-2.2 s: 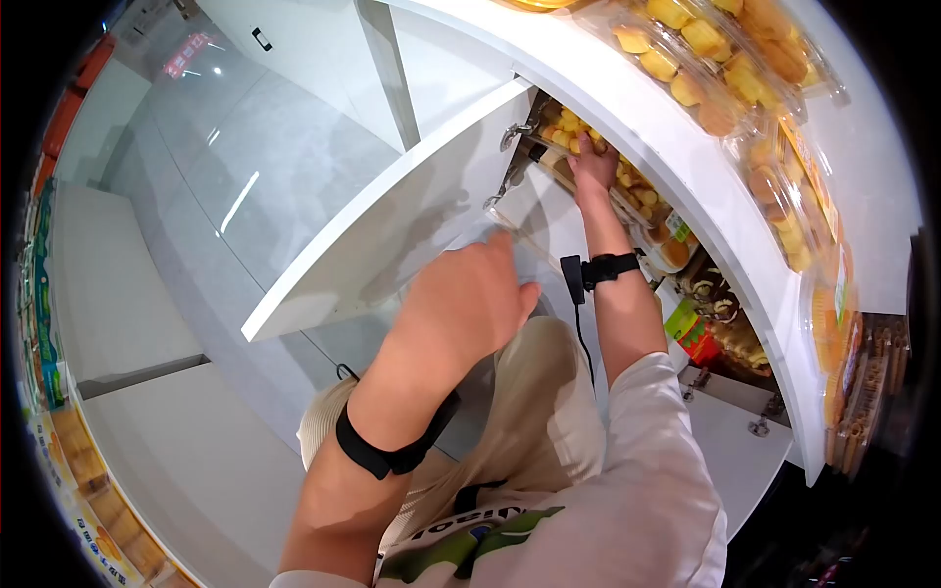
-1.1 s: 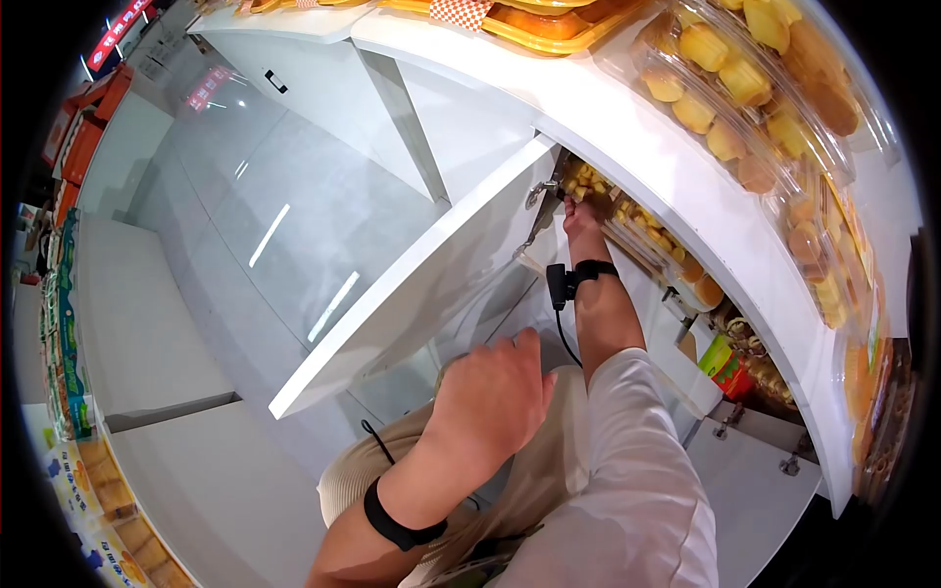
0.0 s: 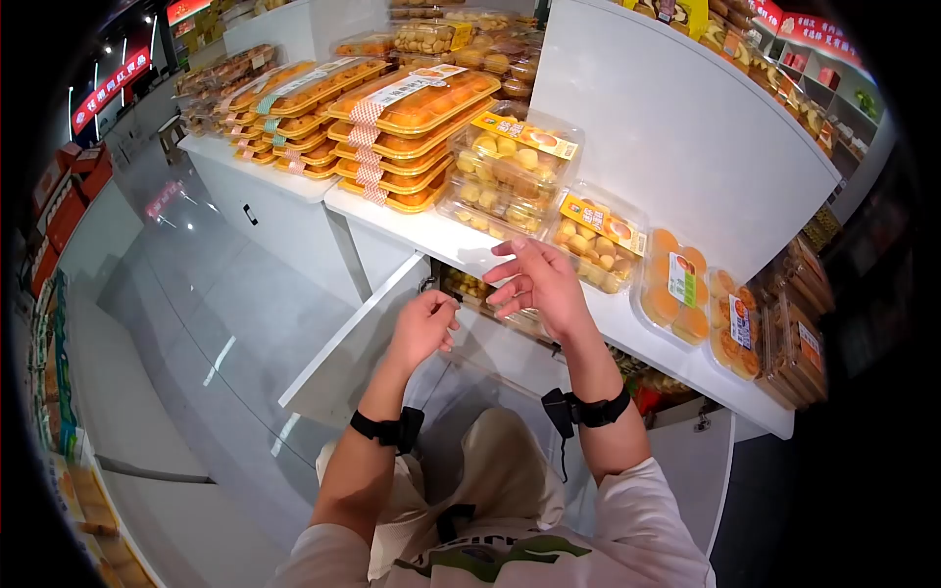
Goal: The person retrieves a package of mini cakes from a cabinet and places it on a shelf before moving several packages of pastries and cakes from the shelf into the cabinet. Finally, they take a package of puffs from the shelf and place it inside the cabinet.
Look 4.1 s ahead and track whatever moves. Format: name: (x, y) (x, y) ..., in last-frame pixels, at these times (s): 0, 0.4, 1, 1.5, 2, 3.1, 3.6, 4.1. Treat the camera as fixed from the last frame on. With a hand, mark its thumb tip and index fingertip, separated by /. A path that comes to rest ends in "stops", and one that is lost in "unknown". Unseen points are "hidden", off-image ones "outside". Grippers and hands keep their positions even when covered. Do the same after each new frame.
clear box of mini cakes with yellow label: (518, 144) (517, 144) (518, 166) (497, 245) (487, 384) (458, 324) (485, 291) (471, 275)
left hand: (451, 302)/(457, 306) (458, 302)/(464, 305) (464, 269)/(479, 265) (425, 275)/(453, 250) (447, 324)/(466, 315) (444, 329)/(423, 319) (464, 344)/(433, 323) (457, 346)/(429, 323)
right hand: (521, 235)/(497, 253) (553, 176)/(535, 198) (566, 219)/(564, 229) (515, 356)/(519, 349) (504, 409)/(469, 427) (483, 359)/(454, 362) (495, 312)/(490, 310) (475, 282)/(479, 281)

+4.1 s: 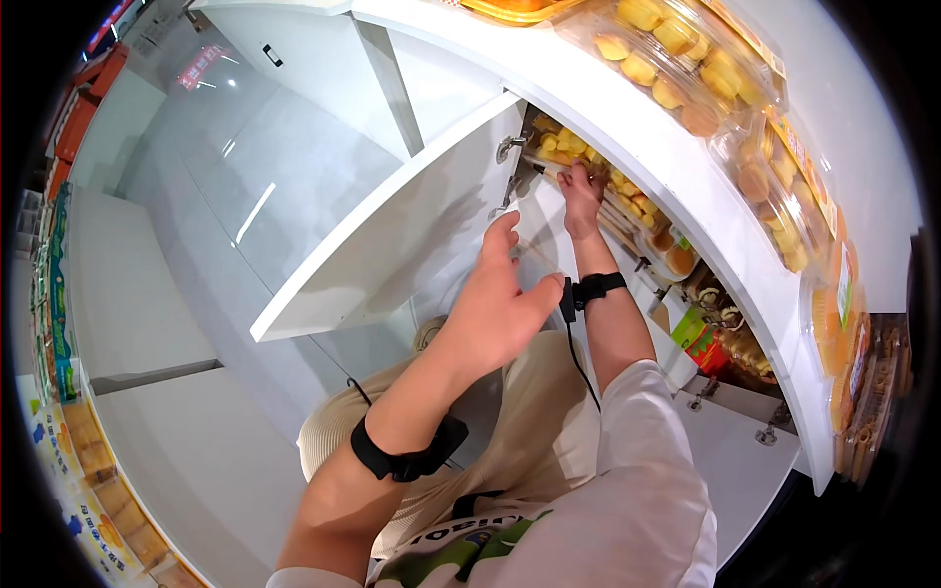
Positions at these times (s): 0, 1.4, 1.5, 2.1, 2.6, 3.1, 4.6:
clear box of mini cakes with yellow label: (703, 47) (703, 47) (703, 47) (703, 47) (703, 47) (707, 38) (567, 363)
left hand: (556, 276)/(511, 217) (565, 275)/(521, 215) (562, 276)/(518, 216) (552, 213)/(547, 189) (586, 201)/(598, 196) (607, 165)/(619, 175) (595, 313)/(568, 273)
right hand: (575, 157)/(579, 156) (563, 153)/(548, 156) (569, 155)/(554, 158) (561, 245)/(539, 242) (799, 117)/(737, 109) (821, 132)/(784, 135) (592, 408)/(575, 378)

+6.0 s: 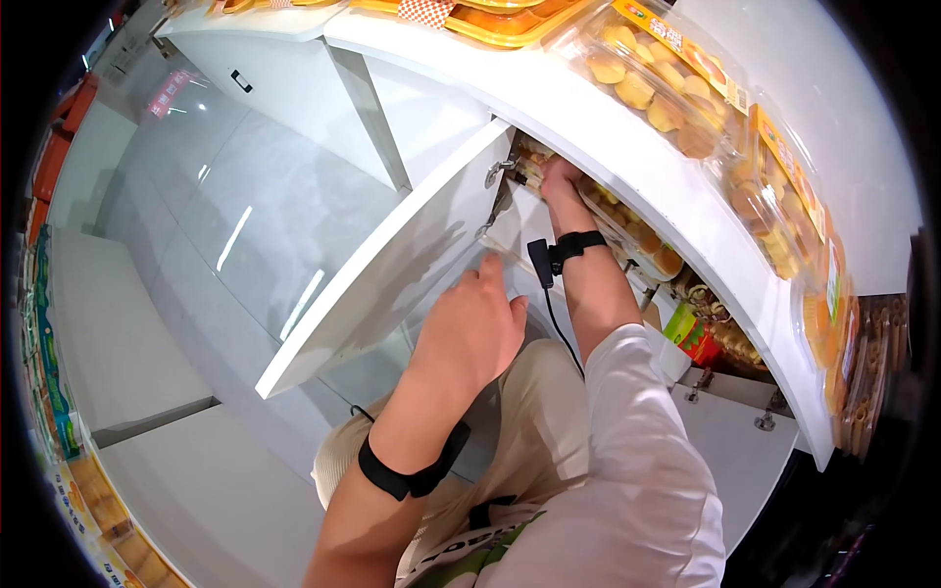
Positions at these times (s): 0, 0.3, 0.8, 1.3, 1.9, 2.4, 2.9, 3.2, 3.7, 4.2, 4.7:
left hand: (519, 298)/(486, 263) (525, 302)/(491, 261) (546, 305)/(516, 263) (613, 180)/(612, 188) (588, 220)/(579, 216) (345, 303)/(330, 265) (323, 350)/(318, 313) (284, 446)/(273, 426) (189, 582)/(179, 574) (231, 536)/(227, 525) (373, 424)/(375, 416)
right hand: (565, 142)/(569, 139) (562, 144)/(563, 141) (544, 182)/(538, 180) (688, 254)/(653, 230) (688, 350)/(701, 293) (754, 410)/(762, 391) (782, 414)/(807, 400) (780, 397)/(801, 390) (789, 393)/(802, 388) (790, 396)/(808, 398) (798, 400)/(808, 399)

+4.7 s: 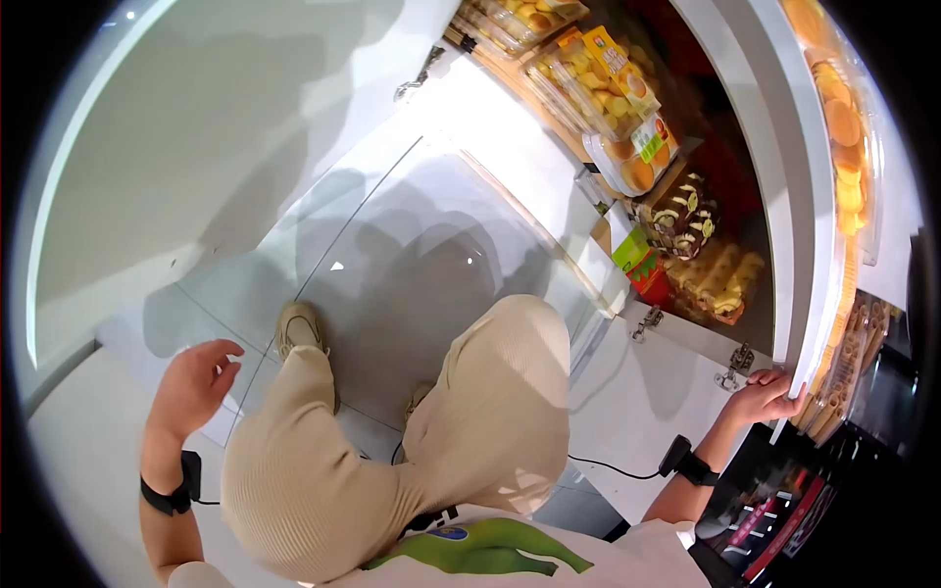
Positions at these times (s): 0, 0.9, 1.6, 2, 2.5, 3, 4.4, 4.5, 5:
left hand: (231, 365)/(234, 352) (297, 306)/(306, 300) (259, 318)/(265, 310) (171, 384)/(177, 377) (110, 430)/(115, 424) unknown
right hand: (794, 374)/(803, 375) (791, 377)/(801, 378) (786, 381)/(795, 377) (779, 379)/(788, 375) (773, 393)/(793, 382) (798, 463)/(791, 431) unknown

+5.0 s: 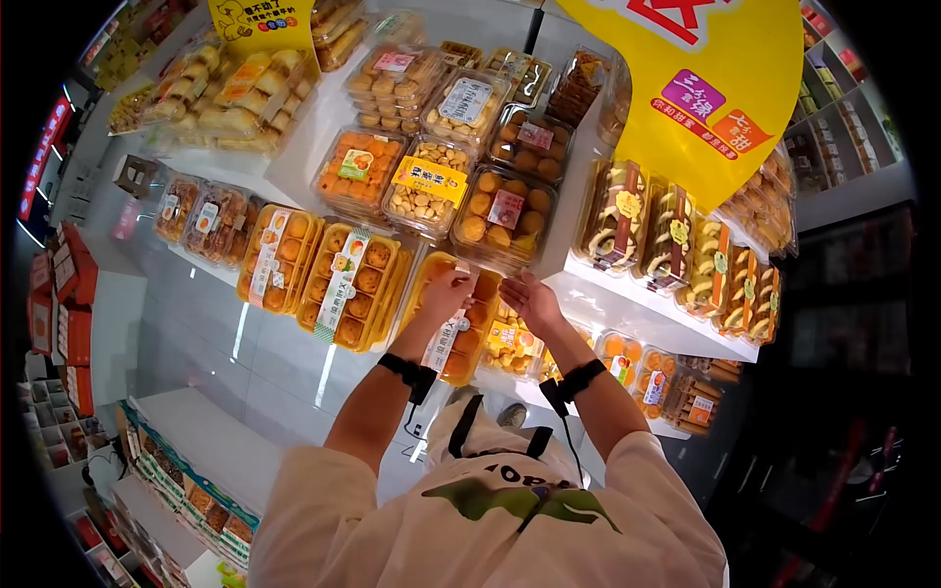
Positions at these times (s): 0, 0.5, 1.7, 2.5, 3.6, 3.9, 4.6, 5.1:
clear box of round puffs with pink label: (503, 213) (506, 212) (490, 242) (603, 472) (581, 422) (581, 391) (589, 355) (620, 295)
left hand: (471, 277)/(472, 276) (417, 349)/(403, 322) (418, 335)/(412, 312) (571, 503)/(576, 485) (564, 420)/(564, 411) (566, 382)/(563, 374) (577, 356)/(577, 356) (612, 298)/(615, 298)
right hand: (525, 267)/(514, 270) (509, 228)/(501, 235) (492, 287)/(493, 279) (621, 502)/(620, 487) (582, 448)/(576, 442) (584, 418)/(578, 412) (575, 418)/(575, 410) (569, 424)/(570, 417)

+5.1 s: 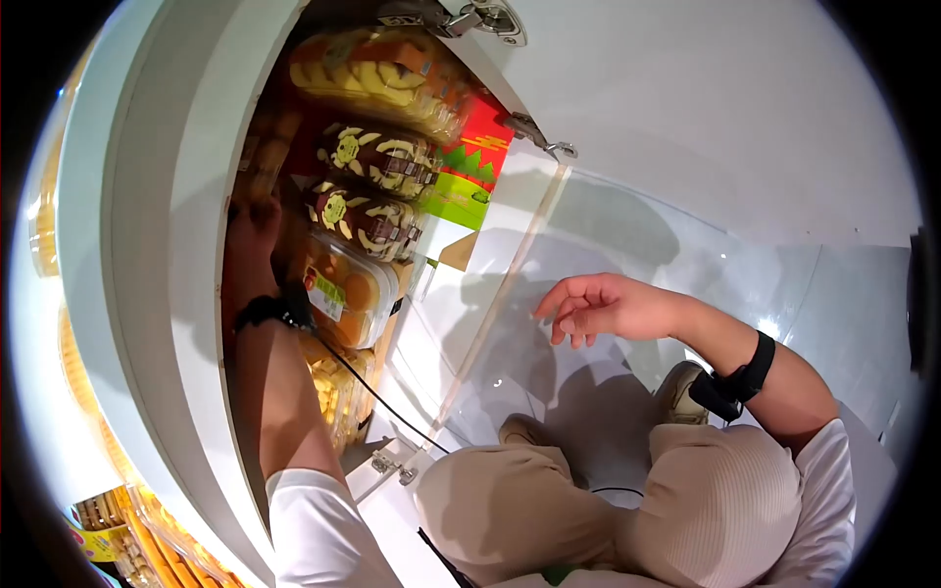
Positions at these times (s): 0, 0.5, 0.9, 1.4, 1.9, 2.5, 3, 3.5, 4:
clear box of round puffs with pink label: (265, 159) (269, 143) (283, 140) (287, 135) (291, 192) (278, 213) (278, 213) hidden hidden
box of round orange cakes with green label: (344, 291) (344, 291) (344, 291) (344, 291) (344, 291) (386, 349) (391, 351) (372, 344) (365, 337)
clear box of mini cakes with yellow label: (335, 390) (335, 390) (335, 390) (335, 390) (423, 401) (411, 462) stops
clear box of mini cakes with yellow label: hidden hidden hidden hidden (387, 407) (395, 399) (398, 393) (422, 417) (418, 426)
left hand: (241, 192)/(251, 180) (285, 173)/(283, 164) (293, 178)/(298, 169) (294, 161)/(306, 160) (284, 282)/(272, 270) (404, 464)/(374, 409) (402, 454)/(381, 429) (423, 453)/(378, 417) (415, 456)/(364, 425)
right hand: (571, 324)/(544, 316) (598, 324)/(568, 318) (586, 324)/(559, 318) (587, 305)/(566, 289) (398, 247)/(404, 258) (457, 410)/(452, 380) (448, 333)/(465, 352) (426, 327)/(451, 339) (399, 340)/(433, 340)

